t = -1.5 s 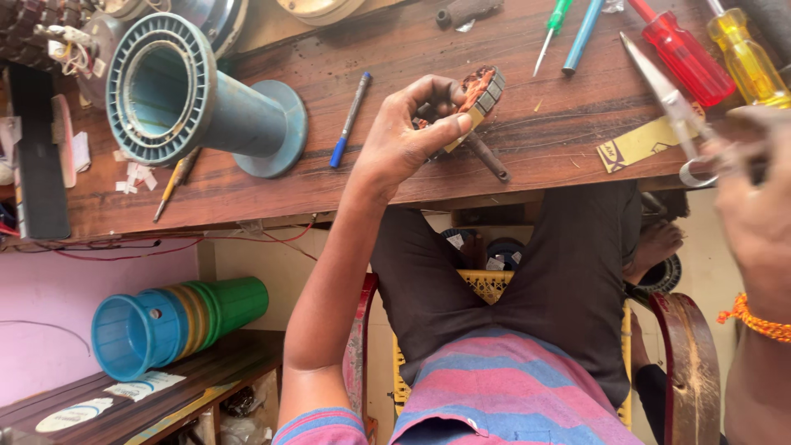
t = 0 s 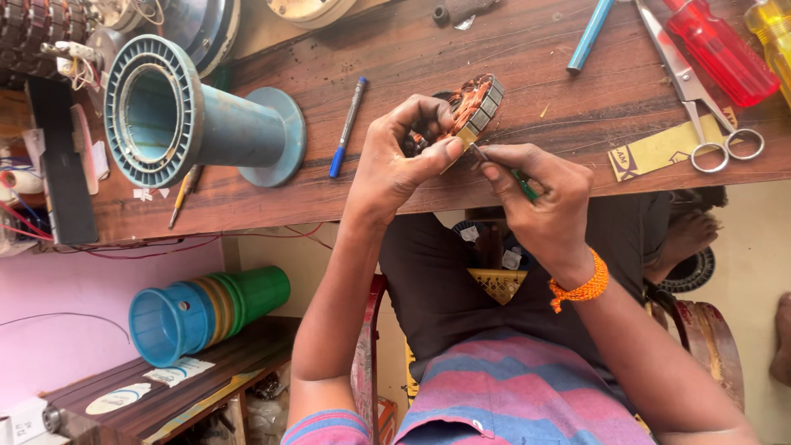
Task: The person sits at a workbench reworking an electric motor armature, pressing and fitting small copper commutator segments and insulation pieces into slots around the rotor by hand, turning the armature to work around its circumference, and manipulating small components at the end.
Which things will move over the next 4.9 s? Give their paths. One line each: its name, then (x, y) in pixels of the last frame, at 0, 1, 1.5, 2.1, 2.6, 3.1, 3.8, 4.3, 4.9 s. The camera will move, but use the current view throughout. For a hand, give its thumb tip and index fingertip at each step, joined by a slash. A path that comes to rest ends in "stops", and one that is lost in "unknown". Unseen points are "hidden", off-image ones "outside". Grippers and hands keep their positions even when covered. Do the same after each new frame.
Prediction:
small green-handled screwdriver: (514, 177) (489, 181) (511, 172) (505, 170) (500, 172) (529, 161) (510, 170) (484, 172) (500, 163)
small yellow insulation paper strip: (461, 142) (440, 152) (458, 148) (458, 147) (451, 145) (436, 150) (417, 159) (429, 155) (454, 143)
left hand: (460, 146)/(449, 129) (442, 147)/(425, 137) (462, 137)/(445, 130) (466, 135)/(451, 129) (459, 134)/(444, 128) (441, 137)/(415, 129) (429, 147)/(392, 137) (436, 143)/(401, 133) (462, 136)/(443, 130)
right hand: (484, 162)/(487, 147) (479, 173)/(473, 147) (482, 158)/(476, 143) (488, 155)/(475, 146) (482, 157)/(471, 141) (528, 142)/(509, 129) (516, 163)/(508, 141) (473, 167)/(471, 148) (492, 157)/(490, 153)

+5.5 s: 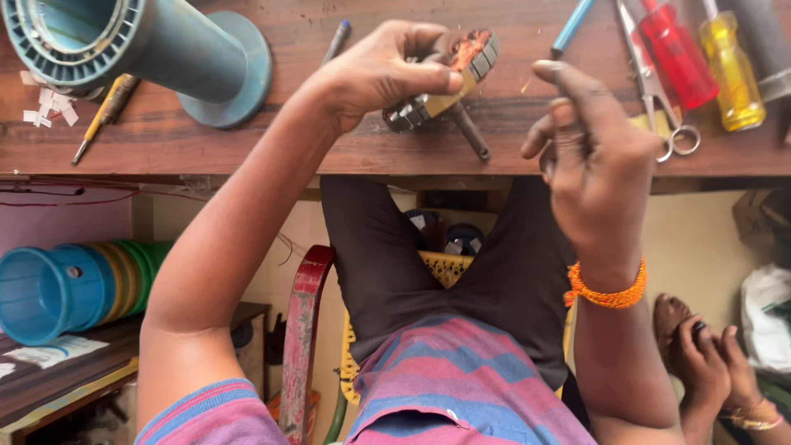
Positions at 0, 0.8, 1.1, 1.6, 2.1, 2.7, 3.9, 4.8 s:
copper-wound motor armature with shaft: (445, 82) (460, 68) (467, 67) (472, 67) (468, 68) (454, 72) (440, 77) (451, 73)
small green-handled screwdriver: (559, 117) (493, 128) (491, 130) (491, 149) (532, 163) (531, 136) (528, 113) (512, 184)
small yellow insulation paper strip: (450, 93) (474, 81) (487, 79) (499, 79) (499, 71) (481, 82) (473, 81) (486, 78)
left hand: (458, 86)/(442, 78) (475, 74)/(447, 72) (487, 73)/(448, 70) (496, 73)/(457, 60) (495, 72)/(473, 59) (492, 84)/(453, 76) (451, 85)/(456, 59) (474, 87)/(465, 57)
right hand: (556, 107)/(538, 70) (485, 114)/(480, 101) (482, 117)/(482, 103) (473, 119)/(478, 101) (523, 103)/(524, 91) (484, 84)/(515, 76) (466, 86)/(512, 77) (501, 136)/(494, 111)

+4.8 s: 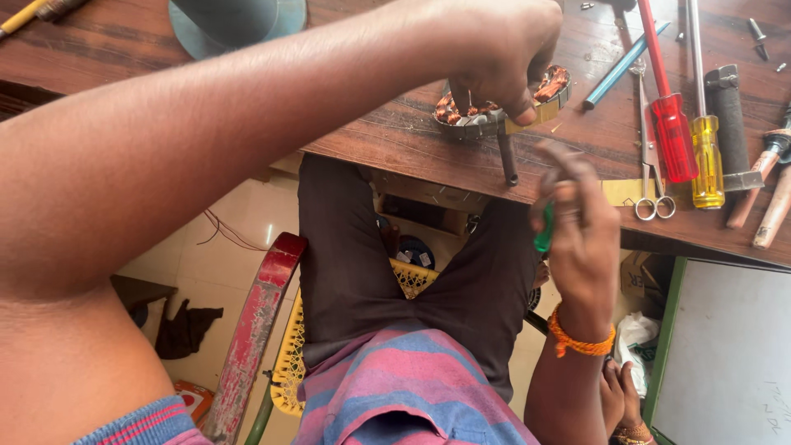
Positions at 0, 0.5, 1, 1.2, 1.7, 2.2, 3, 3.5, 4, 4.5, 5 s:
small green-handled screwdriver: (546, 220) (515, 167) (522, 185) (516, 179) (524, 179) (517, 178) (564, 152) (596, 134) (565, 127) (582, 134) (582, 134)
small yellow insulation paper strip: (533, 116) (528, 116) (528, 117) (530, 117) (533, 118) (532, 118) (522, 115) (511, 113) (514, 116) (548, 155) (489, 215)
left hand: (524, 121)/(514, 90) (515, 122)/(504, 94) (520, 122)/(505, 86) (527, 120)/(511, 86) (529, 125)/(512, 102) (528, 125)/(513, 96) (520, 120)/(510, 86) (499, 121)/(493, 86) (494, 121)/(479, 76) (494, 205)/(484, 185) (472, 238)/(477, 219)
right hand: (550, 175)/(542, 150) (514, 151)/(509, 135) (517, 164)/(524, 130) (506, 166)/(512, 134) (520, 163)/(532, 134) (515, 161)/(521, 129) (544, 187)/(544, 144) (565, 126)/(586, 84) (511, 130)/(525, 105) (532, 168)/(557, 140) (487, 225)/(491, 213)

